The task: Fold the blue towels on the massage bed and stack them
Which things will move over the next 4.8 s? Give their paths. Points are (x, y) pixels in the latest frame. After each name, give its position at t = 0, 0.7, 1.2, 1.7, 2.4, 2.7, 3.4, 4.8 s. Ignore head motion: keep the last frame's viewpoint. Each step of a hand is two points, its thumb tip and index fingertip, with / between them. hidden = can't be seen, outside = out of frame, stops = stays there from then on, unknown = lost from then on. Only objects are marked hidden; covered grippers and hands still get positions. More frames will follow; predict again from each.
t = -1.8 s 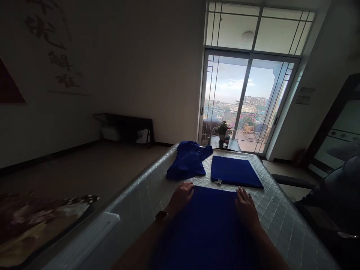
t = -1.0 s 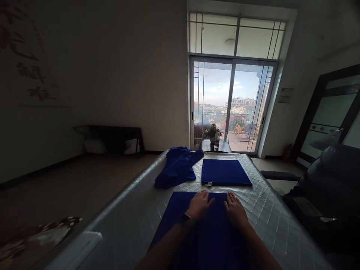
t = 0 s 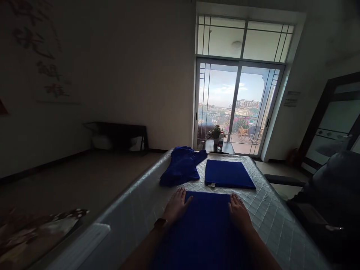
left hand: (191, 197)/(186, 190) (232, 208)/(228, 199) (194, 199)/(188, 192) (186, 198)/(179, 191) (190, 197)/(182, 189) (233, 226)/(230, 207) (186, 209)/(180, 198) (229, 240)/(234, 239)
right hand: (230, 204)/(230, 195) (229, 210)/(228, 199) (229, 208)/(230, 198) (228, 208)/(230, 198) (228, 218)/(230, 206) (229, 221)/(229, 207) (229, 218)/(230, 206) (231, 234)/(230, 219)

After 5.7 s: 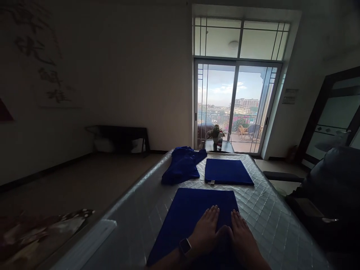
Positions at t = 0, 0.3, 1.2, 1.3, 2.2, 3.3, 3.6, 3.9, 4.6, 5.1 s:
left hand: (224, 227)/(221, 210) (201, 225)/(197, 208) (182, 222)/(179, 207) (183, 222)/(178, 207) (241, 252)/(239, 228) (177, 233)/(173, 216) (174, 227)/(167, 214) (169, 220)/(169, 225) (196, 238)/(191, 250) (238, 217)/(235, 202)
right hand: (228, 227)/(231, 214) (228, 228)/(231, 214) (231, 245)/(234, 229) (230, 250)/(234, 232) (232, 257)/(231, 236) (232, 255)/(233, 237) (236, 256)/(235, 238) (235, 219)/(234, 224) (229, 207)/(229, 200) (231, 216)/(229, 203)

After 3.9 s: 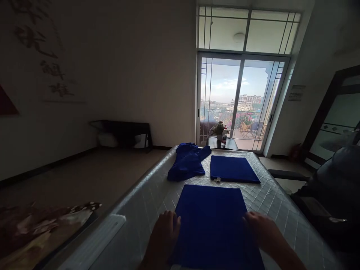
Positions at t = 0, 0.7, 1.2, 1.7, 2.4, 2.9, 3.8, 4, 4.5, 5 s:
left hand: (179, 217)/(178, 222) (206, 235)/(202, 247) (246, 215)/(243, 200) (211, 207)/(206, 195) (191, 193)/(188, 188) (193, 196)/(189, 190) (243, 200)/(243, 192) (234, 198)/(230, 190) (197, 189)/(191, 184) (197, 189)/(191, 184)
right hand: (245, 218)/(243, 222) (237, 204)/(236, 198) (238, 213)/(236, 200) (237, 209)/(238, 199) (238, 206)/(237, 197) (234, 198)/(237, 189) (237, 202)/(235, 191) (236, 199)/(236, 191) stops

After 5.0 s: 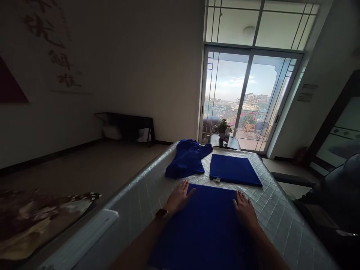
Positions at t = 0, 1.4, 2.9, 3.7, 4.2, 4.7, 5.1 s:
left hand: (195, 189)/(189, 183) (212, 201)/(210, 192) (195, 192)/(191, 184) (196, 192)/(189, 184) (241, 223)/(238, 207) (198, 206)/(193, 194) (194, 204)/(189, 193)
right hand: (235, 202)/(237, 192) (234, 206)/(238, 197) (233, 206)/(238, 196) (233, 215)/(237, 203) (235, 218)/(235, 205) (235, 215)/(238, 203) (235, 215)/(238, 203)

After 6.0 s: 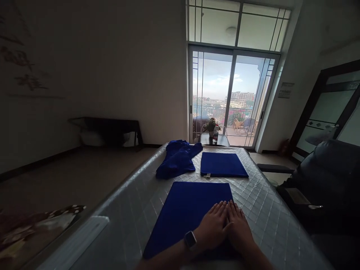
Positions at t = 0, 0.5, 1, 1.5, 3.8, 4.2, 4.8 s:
left hand: (231, 226)/(230, 206) (197, 221)/(195, 204) (184, 222)/(181, 204) (217, 230)/(214, 208) (166, 246)/(163, 223) (170, 249)/(163, 224) (197, 244)/(195, 216)
right hand: (227, 220)/(225, 206) (226, 217)/(228, 205) (227, 227)/(230, 212) (229, 239)/(231, 222) unknown

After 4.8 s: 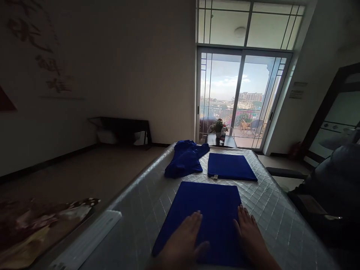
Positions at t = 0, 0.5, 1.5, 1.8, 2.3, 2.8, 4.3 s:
left hand: (206, 246)/(203, 217) (228, 224)/(224, 206) (185, 204)/(178, 194) (186, 204)/(177, 194) (220, 229)/(224, 208) (220, 197)/(214, 188) (240, 202)/(242, 199)
right hand: (235, 222)/(238, 209) (236, 222)/(238, 209) (231, 200)/(232, 190) (231, 196)/(234, 188) (231, 196)/(234, 188) (233, 197)/(234, 188) (233, 203)/(232, 192)

